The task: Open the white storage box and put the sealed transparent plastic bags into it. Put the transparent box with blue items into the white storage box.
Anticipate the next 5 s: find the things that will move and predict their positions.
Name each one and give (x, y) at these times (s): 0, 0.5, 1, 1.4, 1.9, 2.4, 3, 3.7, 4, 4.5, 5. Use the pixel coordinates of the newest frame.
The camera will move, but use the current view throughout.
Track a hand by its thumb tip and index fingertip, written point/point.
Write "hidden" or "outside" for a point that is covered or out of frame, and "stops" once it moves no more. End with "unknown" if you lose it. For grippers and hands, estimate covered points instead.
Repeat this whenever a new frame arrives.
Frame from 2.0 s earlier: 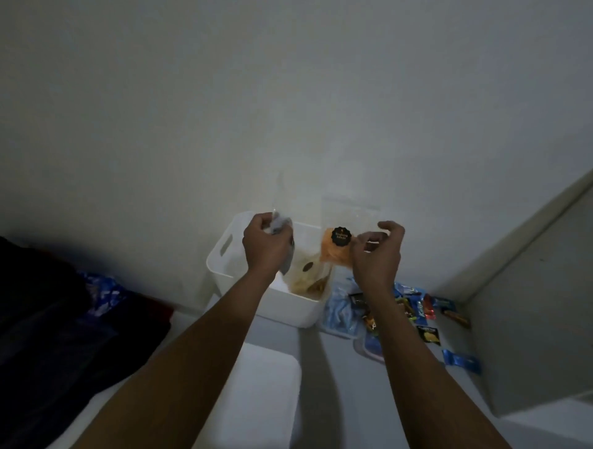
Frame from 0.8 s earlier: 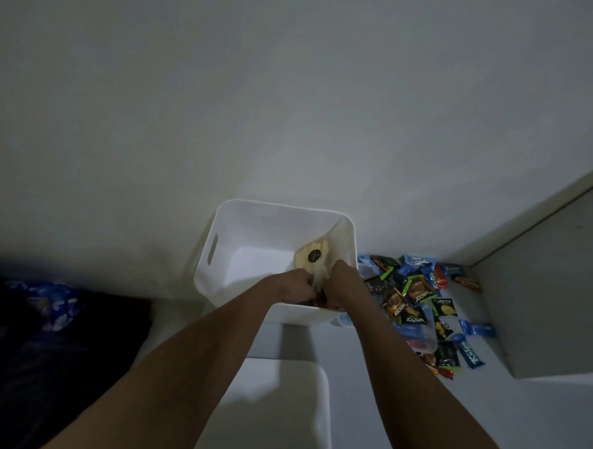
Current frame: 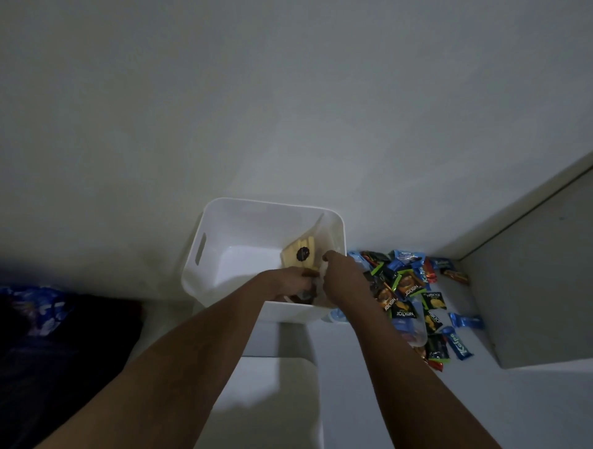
clear bag of orange snacks: (318, 285) (323, 279) (335, 288) stops
clear box with blue and red packets: (408, 326) (408, 326) (408, 326) (408, 326) (419, 320) (455, 292) (473, 302) (429, 404) (404, 425) (402, 436) (404, 434)
clear box with light blue packets: (337, 315) (337, 315) (337, 315) (358, 283) (347, 293) (361, 314) (369, 330) (365, 405) (370, 421) (383, 429) (385, 428)
left hand: (314, 291)/(319, 279) (311, 277)/(317, 250) (368, 237)/(359, 220) (386, 301)/(371, 290) (374, 314)/(354, 310) (386, 340)/(357, 318) (388, 354)/(366, 326) outside/(361, 414) (364, 430)/(351, 406) (398, 447)/(368, 397) outside/(378, 399)
right hand: (330, 272)/(327, 258) (338, 273)/(333, 260) (402, 294)/(395, 296) (435, 325)/(437, 330) (422, 316)/(430, 316) (448, 297)/(454, 292) (473, 308)/(476, 303) (448, 408)/(450, 403) (429, 425)/(428, 420) (423, 429)/(421, 404) (414, 437)/(415, 404)

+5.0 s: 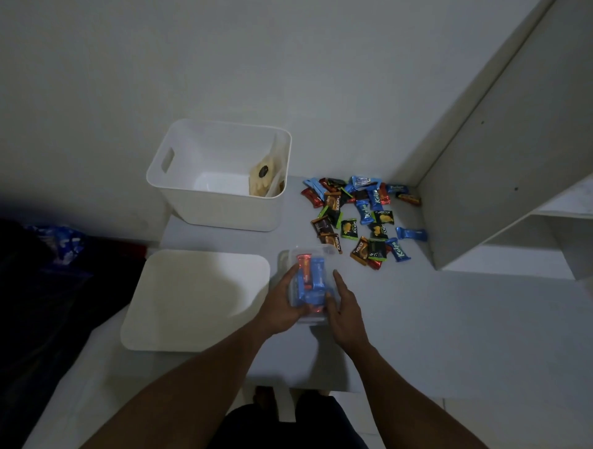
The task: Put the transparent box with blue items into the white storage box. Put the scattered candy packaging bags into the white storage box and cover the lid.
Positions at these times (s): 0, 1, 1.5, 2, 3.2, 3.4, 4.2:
clear box with blue and red packets: (312, 282) (248, 92) (218, 178) (214, 183) (198, 184) stops
clear box with light blue packets: (309, 291) (245, 97) (212, 181) (210, 186) hidden hidden (215, 188)
handful of black-green and blue candy packets: (379, 241) (379, 241) (379, 241) (379, 241) (379, 241) (379, 241) (380, 229)
left hand: (318, 301)/(305, 271) (247, 122)/(223, 69) (210, 193)/(208, 164) (208, 197)/(205, 163) (206, 145)/(197, 123) (265, 135)/(260, 114) (348, 251)/(341, 205)
right hand: (327, 293)/(333, 273) (246, 122)/(266, 76) (210, 189)/(230, 159) (206, 197)/(227, 162) (223, 154)/(240, 136) (285, 136)/(295, 131) (367, 247)/(382, 212)

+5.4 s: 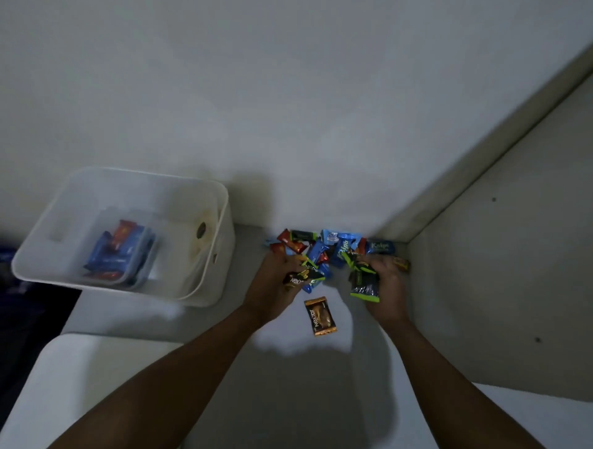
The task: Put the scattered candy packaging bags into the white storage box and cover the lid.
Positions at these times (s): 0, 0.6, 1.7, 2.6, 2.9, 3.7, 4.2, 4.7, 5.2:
handful of brown and mixed candy packets: (298, 274) (143, 215) (163, 267) (164, 272) stops
handful of black-green and blue candy packets: (363, 278) (201, 200) (178, 234) stops
handful of blue, red and green candy packets: (296, 243) (296, 243) hidden (305, 255) (307, 256) (305, 257) stops
handful of blue and brown candy packets: (345, 245) (345, 245) (345, 245) (345, 245) (352, 248) (340, 256) (334, 254) (331, 251) (332, 247)
left hand: (306, 290)/(303, 265) (152, 223)/(136, 219) (161, 265)/(158, 247) (314, 318)/(308, 242) (318, 297)/(311, 233) (317, 274)/(314, 244) (314, 270)/(315, 235) (310, 264)/(306, 246) (308, 262)/(299, 248)
right hand: (353, 292)/(355, 261) (195, 214)/(181, 190) (168, 211)/(174, 190) (348, 282)/(375, 251) (335, 282)/(358, 237) (318, 292)/(325, 243) (317, 271)/(325, 237) (324, 265)/(326, 241) (331, 254)/(332, 237)

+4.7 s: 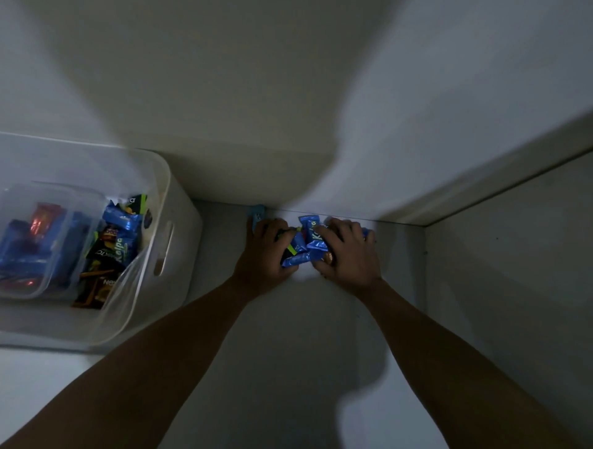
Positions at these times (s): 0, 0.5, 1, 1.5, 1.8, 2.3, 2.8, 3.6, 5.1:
handful of blue, red and green candy packets: (289, 245) (288, 244) (283, 250) (139, 206) outside (83, 277) (63, 304) (8, 301) (8, 301)
handful of blue and brown candy packets: (324, 239) (326, 234) (344, 248) (267, 188) (84, 179) (75, 197) (82, 213) outside outside
left hand: (297, 258)/(292, 233) (295, 256)/(283, 237) (286, 271)/(279, 245) (152, 240)/(129, 199) (20, 251)/outside (63, 310)/(77, 283) (55, 314)/(61, 291) outside outside
right hand: (315, 258)/(319, 227) (324, 246)/(327, 222) (347, 262)/(345, 237) (259, 211)/(251, 167) (42, 199)/(28, 163) (24, 200)/(66, 221) (46, 186)/(88, 174) outside/(32, 381) outside

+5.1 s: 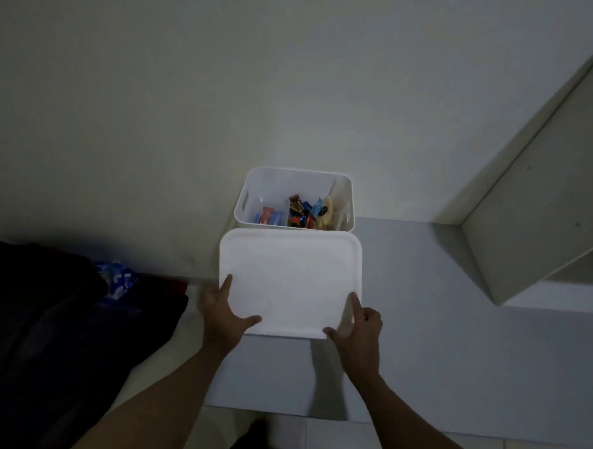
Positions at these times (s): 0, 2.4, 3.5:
white storage box lid: (291, 282) (300, 221) (297, 208)
left hand: (263, 320)/(229, 279) (255, 168)/(250, 184) (290, 211)/(264, 189)
right hand: (324, 328)/(355, 294) (352, 180)/(351, 197) (329, 201)/(344, 199)

